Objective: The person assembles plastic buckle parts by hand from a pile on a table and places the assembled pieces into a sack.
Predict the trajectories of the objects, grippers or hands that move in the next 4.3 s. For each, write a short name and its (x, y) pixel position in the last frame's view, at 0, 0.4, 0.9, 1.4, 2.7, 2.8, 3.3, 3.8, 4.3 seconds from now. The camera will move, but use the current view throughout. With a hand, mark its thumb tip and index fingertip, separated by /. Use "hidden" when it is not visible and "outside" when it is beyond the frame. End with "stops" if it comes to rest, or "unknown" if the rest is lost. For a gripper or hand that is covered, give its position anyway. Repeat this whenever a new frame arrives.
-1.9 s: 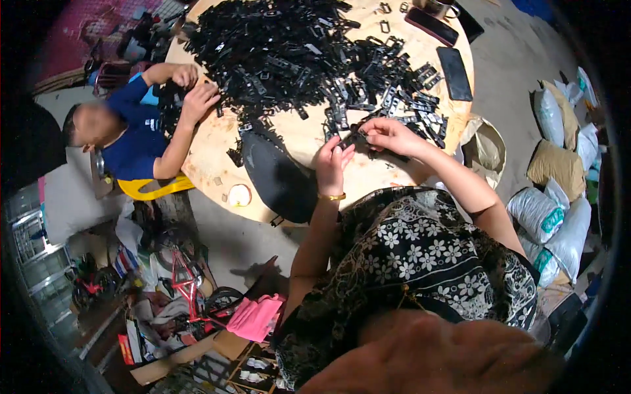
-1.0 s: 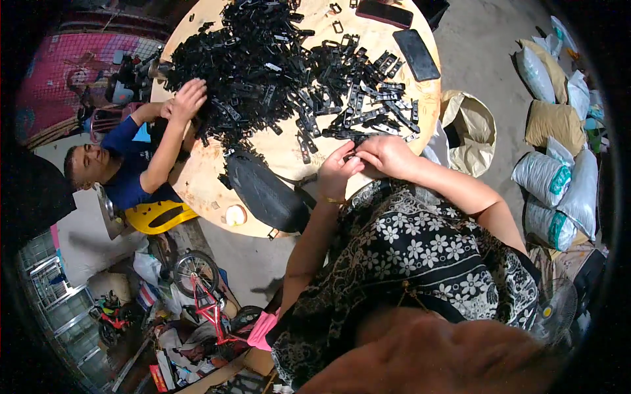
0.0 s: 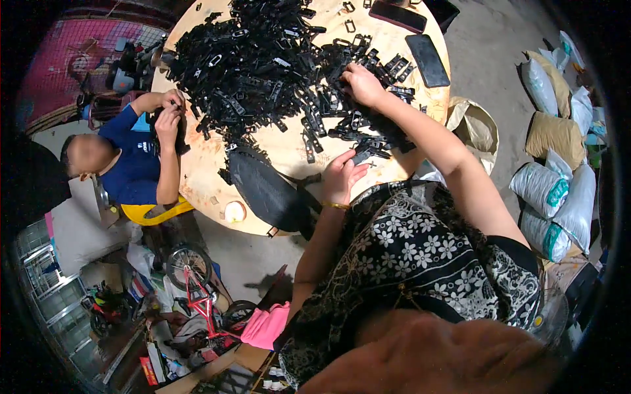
black plastic buckle plate: (360, 157) (356, 152) (354, 127) (393, 146) (406, 157) (409, 162) hidden hidden hidden
small black buckle frame: (346, 75) (355, 80) (374, 128) hidden hidden hidden hidden hidden hidden
left hand: (351, 160)/(352, 152) (346, 155)/(349, 147) (343, 134)/(344, 121) (384, 151)/(387, 137) (410, 160)/(406, 141) (407, 164)/(406, 148) (403, 177)/(406, 167) (449, 152)/(448, 151) (438, 135)/(431, 138)
right hand: (349, 85)/(347, 79) (359, 89)/(355, 75) (378, 133)/(378, 135) (400, 153)/(403, 151) (421, 159)/(426, 159) (422, 168)/(424, 163) (439, 172)/(438, 172) (426, 157)/(429, 156) (431, 157)/(436, 157)

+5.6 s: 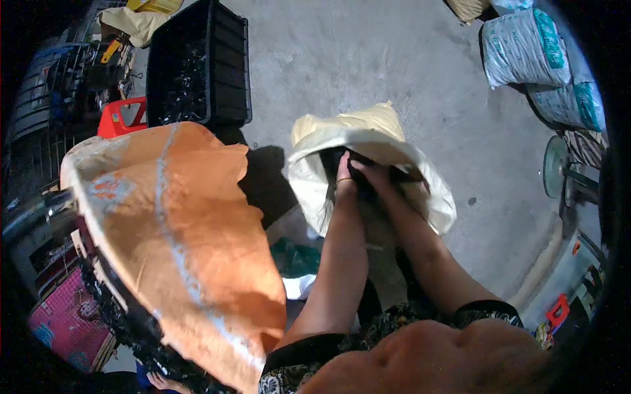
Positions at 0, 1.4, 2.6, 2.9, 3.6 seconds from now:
handful of black buckle parts: (359, 169) (117, 373) (108, 312) stops
bunch of black plastic loops: hidden hidden (86, 300) (88, 279) (115, 302)
left hand: (353, 147)/(365, 147) (97, 308)/(101, 294) (97, 296)/(96, 288) (90, 265)/(92, 263) (123, 295)/(120, 282)
right hand: (362, 163)/(373, 151) (114, 363)/(98, 328) (109, 286)/(103, 281) (123, 308)/(114, 297) (163, 336)/(147, 318)

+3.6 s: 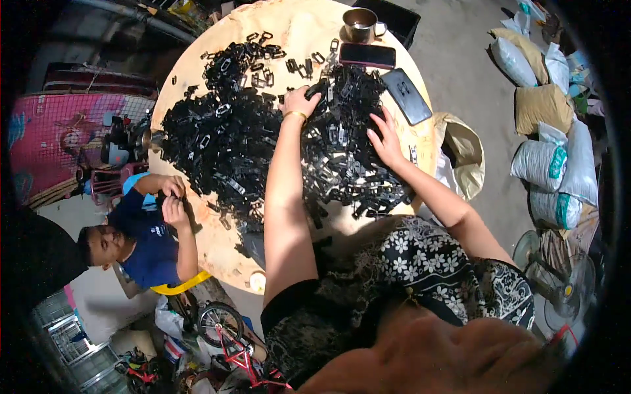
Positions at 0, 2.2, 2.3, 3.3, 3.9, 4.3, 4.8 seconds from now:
left hand: (320, 96)/(306, 89) (376, 187)/(373, 184) (375, 187)/(373, 185) (359, 195)/(357, 183) (369, 195)/(369, 191) (357, 192)/(356, 189) (353, 194)/(350, 189)
right hand: (369, 133)/(372, 116) (376, 115)/(369, 104) (374, 116)/(369, 105) (379, 165)/(375, 158) (384, 199)/(375, 190) (368, 197)/(361, 187) (365, 201)/(360, 193)

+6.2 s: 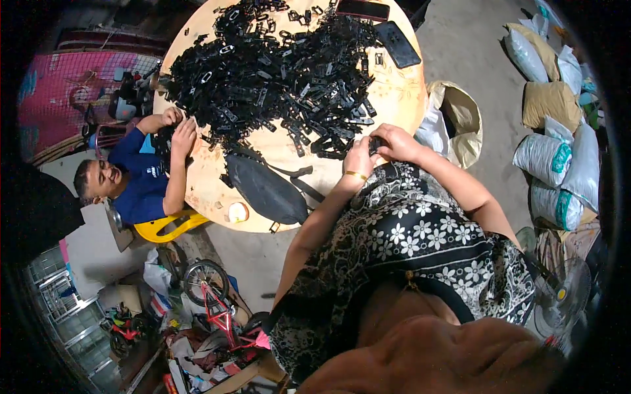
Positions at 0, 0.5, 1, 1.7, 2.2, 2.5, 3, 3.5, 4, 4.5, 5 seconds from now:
black plastic buckle plate: (375, 145) (362, 139) (356, 140) (355, 142) (344, 142) (342, 141) (345, 129) (339, 139) (337, 143) (319, 140) (329, 131)
left hand: (379, 156)/(367, 143) (364, 142)/(364, 149) (359, 141)/(358, 136) (364, 143)/(362, 149) (349, 137)/(348, 134) (346, 138)/(344, 132) (348, 134)/(341, 117) (354, 140)/(349, 135) (351, 139)/(347, 130) (332, 131)/(333, 131) (333, 130)/(324, 123)
right hand: (380, 150)/(373, 135) (372, 139)/(374, 131) (370, 140)/(375, 136) (373, 141)/(380, 135) (367, 131)/(363, 127) (364, 133)/(363, 128) (363, 123)/(360, 115) (358, 133)/(362, 127) (359, 136)/(359, 130) (357, 136)/(352, 127) (367, 117)/(362, 109)

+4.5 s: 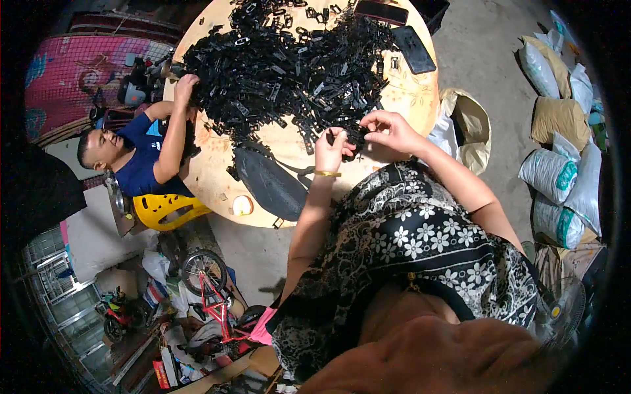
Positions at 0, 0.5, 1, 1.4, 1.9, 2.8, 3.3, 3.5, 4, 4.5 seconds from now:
black plastic buckle plate: (330, 138) (341, 130) (362, 143) (361, 141) (353, 144) (360, 141) (358, 148) (369, 154) (421, 162) hidden
left hand: (343, 130)/(345, 130) (345, 129)/(336, 122) (365, 146)/(362, 133) (360, 145)/(358, 131) (351, 151)/(352, 139) (350, 141)/(354, 131) (363, 148)/(358, 136) (365, 158)/(362, 141) (367, 143)/(369, 131) (352, 133)/(350, 122)
right hand: (368, 137)/(364, 127) (379, 119)/(375, 111) (378, 141)/(376, 131) (375, 145)/(374, 136) (361, 136)/(358, 131) (368, 135)/(365, 132) (366, 148)/(365, 142) (383, 153)/(385, 144) (429, 165)/(435, 161) (394, 92)/(387, 83)

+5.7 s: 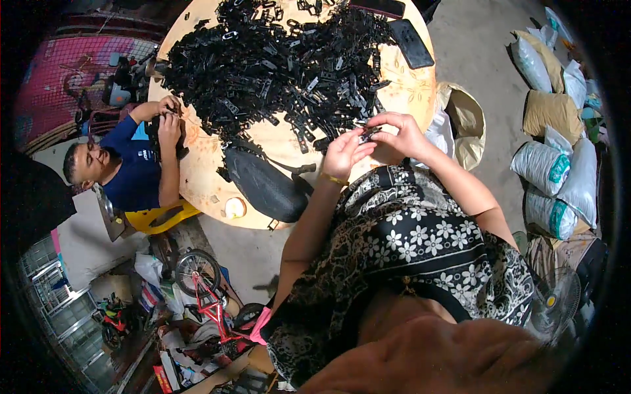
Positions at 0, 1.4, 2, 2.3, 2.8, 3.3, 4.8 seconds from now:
black plastic buckle plate: (365, 137) (363, 170) (360, 155) (337, 131) (359, 141) (358, 133) (406, 155)
left hand: (353, 135)/(362, 129) (354, 171)/(357, 164) (349, 156)/(353, 150) (338, 134)/(327, 118) (343, 137)/(352, 143) (347, 134)/(350, 124) (331, 161)/(329, 152)
right hand: (375, 135)/(370, 124) (336, 138)/(335, 126) (328, 82)/(326, 77) (354, 124)/(344, 126) (377, 135)/(372, 122) (365, 132)/(363, 124) (408, 140)/(408, 133)

